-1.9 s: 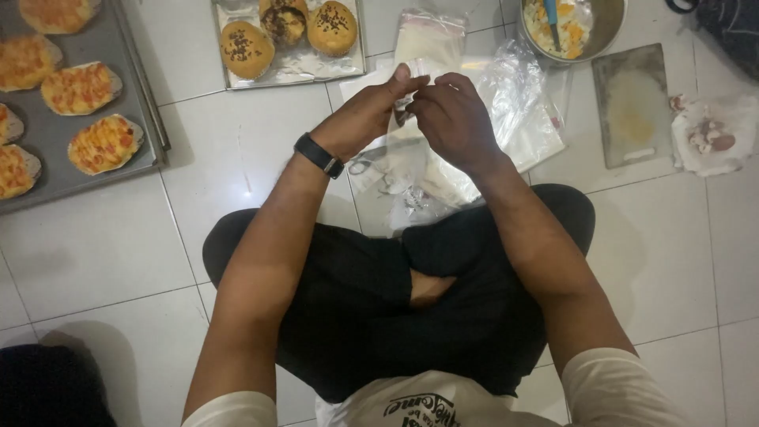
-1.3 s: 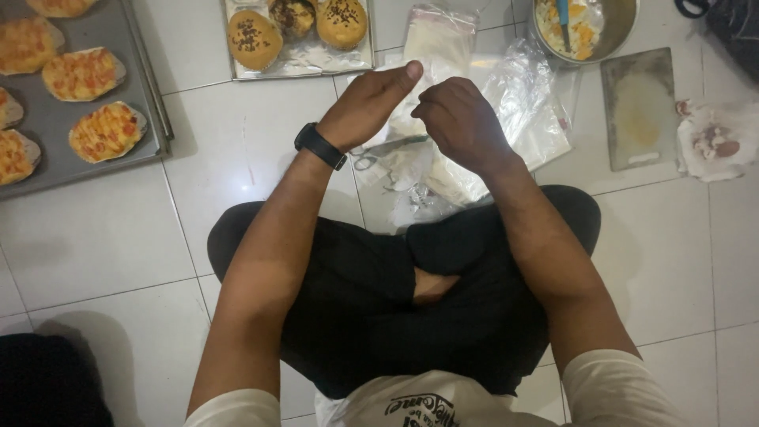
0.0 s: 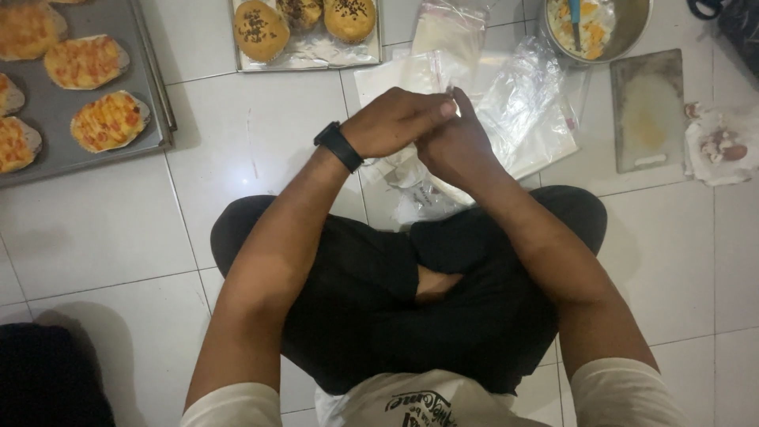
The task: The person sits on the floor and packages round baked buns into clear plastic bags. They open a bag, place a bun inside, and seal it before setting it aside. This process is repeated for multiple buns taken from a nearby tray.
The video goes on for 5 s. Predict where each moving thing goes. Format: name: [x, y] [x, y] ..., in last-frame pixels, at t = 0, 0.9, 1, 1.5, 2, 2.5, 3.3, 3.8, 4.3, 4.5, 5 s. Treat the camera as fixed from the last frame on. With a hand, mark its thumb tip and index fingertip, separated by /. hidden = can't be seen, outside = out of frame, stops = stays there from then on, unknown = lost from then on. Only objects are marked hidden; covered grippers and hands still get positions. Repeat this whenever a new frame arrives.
round bun with chocolate sprinkles: [350, 17] [350, 17] [350, 17] [350, 17] [350, 17] [350, 17] [350, 17] [350, 17] [358, 15] [354, 15] [400, 14]
clear plastic bag: [436, 104] [451, 142] [450, 147] [452, 147] [439, 108] [427, 116] [354, 32] [335, 2] outside outside outside
left hand: [453, 107]/[462, 106] [463, 131]/[478, 124] [465, 146]/[483, 138] [479, 157]/[491, 142] [435, 73]/[442, 49] [411, 74]/[398, 64] outside outside outside outside outside
right hand: [419, 140]/[424, 130] [435, 170]/[449, 151] [436, 171]/[447, 152] [430, 156]/[435, 144] [444, 118]/[432, 95] [419, 145]/[409, 104] [347, 63]/[334, 25] [370, 64]/[354, 37] [351, 56]/outside [339, 24]/[338, 12] [385, 54]/outside

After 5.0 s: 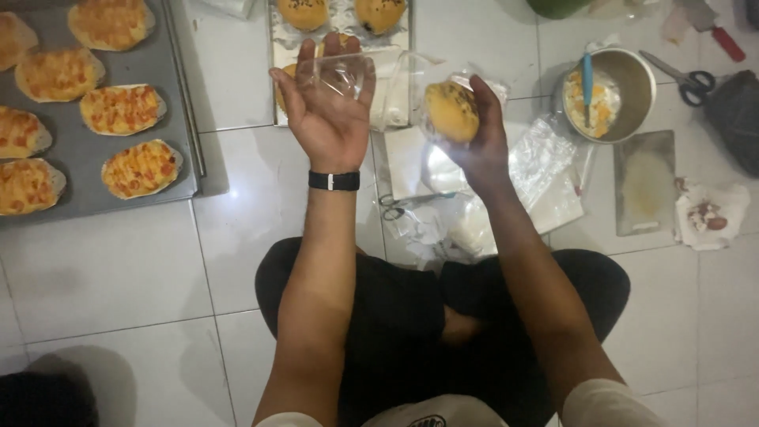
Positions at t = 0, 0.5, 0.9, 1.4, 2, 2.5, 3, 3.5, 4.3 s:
round bun with chocolate sprinkles: [452, 110] [448, 128] [415, 128] [431, 130] [456, 151] [468, 170] [498, 183] [496, 191] [482, 196]
clear plastic bag: [374, 85] [409, 115] [402, 119] [423, 128] [456, 145] [468, 166] [498, 179] [496, 187] [483, 187]
left hand: [274, 74]/[308, 49] [308, 87]/[342, 57] [328, 90]/[350, 60] [364, 97]/[389, 78] [391, 110]/[444, 113] [412, 128]/[464, 129] [473, 158]/[448, 131] [475, 182]/[478, 158] [462, 175]/[454, 156]
right hand: [431, 140]/[472, 80] [424, 158]/[484, 109] [407, 174]/[460, 122] [425, 169]/[469, 140] [471, 188]/[496, 146] [474, 202]/[504, 182] [526, 193]/[540, 177] [529, 185]/[526, 176] [514, 182]/[505, 165]

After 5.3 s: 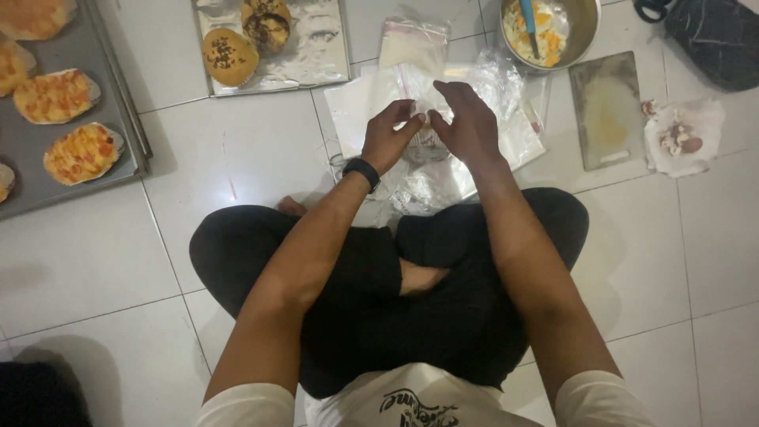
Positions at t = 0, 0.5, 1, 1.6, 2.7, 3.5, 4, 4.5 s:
left hand: [424, 116]/[416, 103] [410, 119]/[411, 109] [410, 117]/[416, 118] [413, 117]/[421, 115] [390, 107]/[399, 105] [508, 89]/[517, 74] [546, 113]/[552, 106] [536, 92]/[540, 83]
right hand: [435, 113]/[436, 83] [419, 109]/[424, 106] [436, 103]/[429, 96] [422, 111]/[419, 110] [548, 77]/[548, 75] [567, 127]/[565, 118] unknown

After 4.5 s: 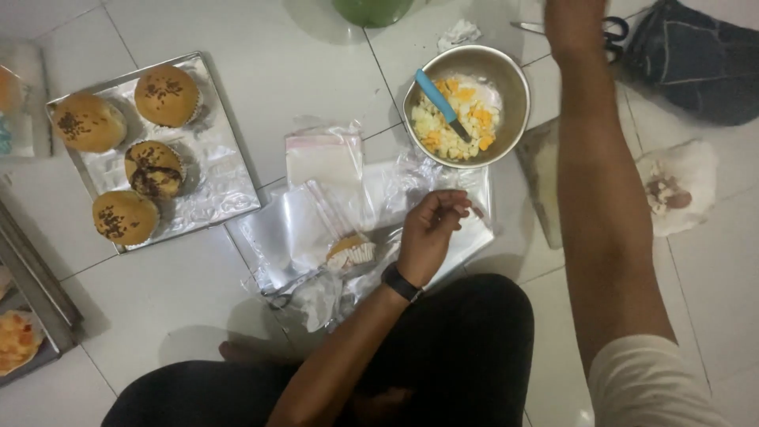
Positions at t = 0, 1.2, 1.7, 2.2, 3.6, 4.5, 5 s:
small crumpled tissue: hidden [503, 384] [499, 399] [502, 389] hidden hidden hidden
left hand: [458, 207]/[462, 194] [491, 347]/[506, 322] [493, 355]/[505, 344] [488, 354]/[510, 325] [295, 262]/[291, 239] [305, 252]/[307, 245] [308, 256]/[311, 252]
right hand: outside [522, 349]/[530, 332] [511, 345]/[512, 338] [510, 355]/[514, 336] [472, 204]/[456, 182] [369, 226]/[369, 228] [376, 226]/[370, 228]

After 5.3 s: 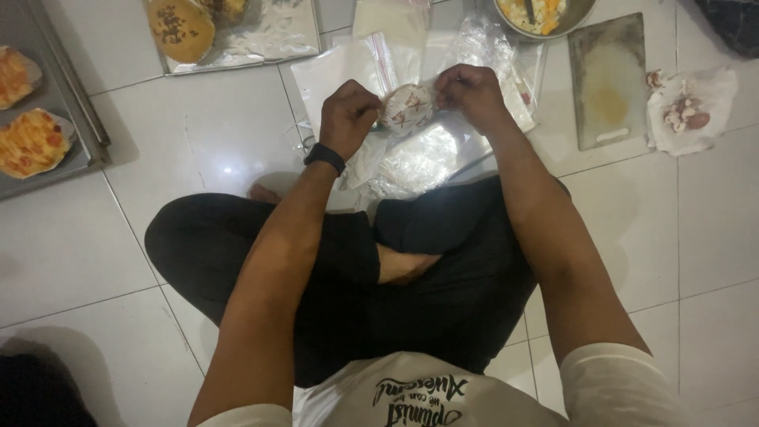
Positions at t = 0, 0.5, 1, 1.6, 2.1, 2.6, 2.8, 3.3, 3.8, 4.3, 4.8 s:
round bun with chocolate sprinkles: [408, 108] [405, 109] [406, 107] [420, 95] [278, 125] [178, 107] stops
clear plastic bag: [408, 108] [405, 109] [406, 107] [420, 95] [279, 127] [180, 109] stops
left hand: [372, 109]/[382, 109] [372, 111]/[375, 114] [403, 116]/[373, 84] [405, 79]/[410, 96] [387, 121]/[394, 62] [324, 79]/[314, 16] [317, 71]/[305, 25] [331, 121]/[321, 86] [333, 121]/[312, 74] [324, 119]/[312, 86] [333, 119]/[319, 88]
right hand: [442, 89]/[438, 88] [423, 95]/[434, 89] [431, 97]/[442, 73] [430, 69]/[421, 74] [305, 140]/[287, 106] [255, 121]/[255, 99] [343, 123]/[339, 119] [380, 105]/[393, 84] [390, 107]/[402, 92] [406, 92]/[408, 88] [405, 91]/[392, 90]

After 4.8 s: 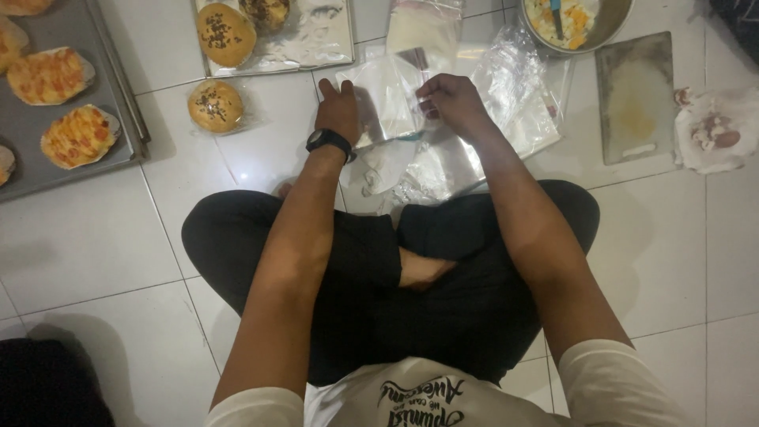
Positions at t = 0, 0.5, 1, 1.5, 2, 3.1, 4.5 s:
clear plastic bag: [387, 97] [392, 102] [393, 96] [395, 95] [407, 94] [451, 119] [425, 105]
left hand: [360, 123]/[348, 93] [352, 87]/[343, 88] [355, 111]/[344, 90] [316, 116]/[310, 99] [330, 127]/[334, 122] [423, 81]/[396, 66] [376, 80]/[385, 72]
right hand: [433, 97]/[420, 96] [424, 100]/[437, 87] [443, 80]/[446, 63] [445, 90]/[443, 78] [454, 71]/[448, 75] [447, 82]/[463, 85] [466, 104]/[466, 102]

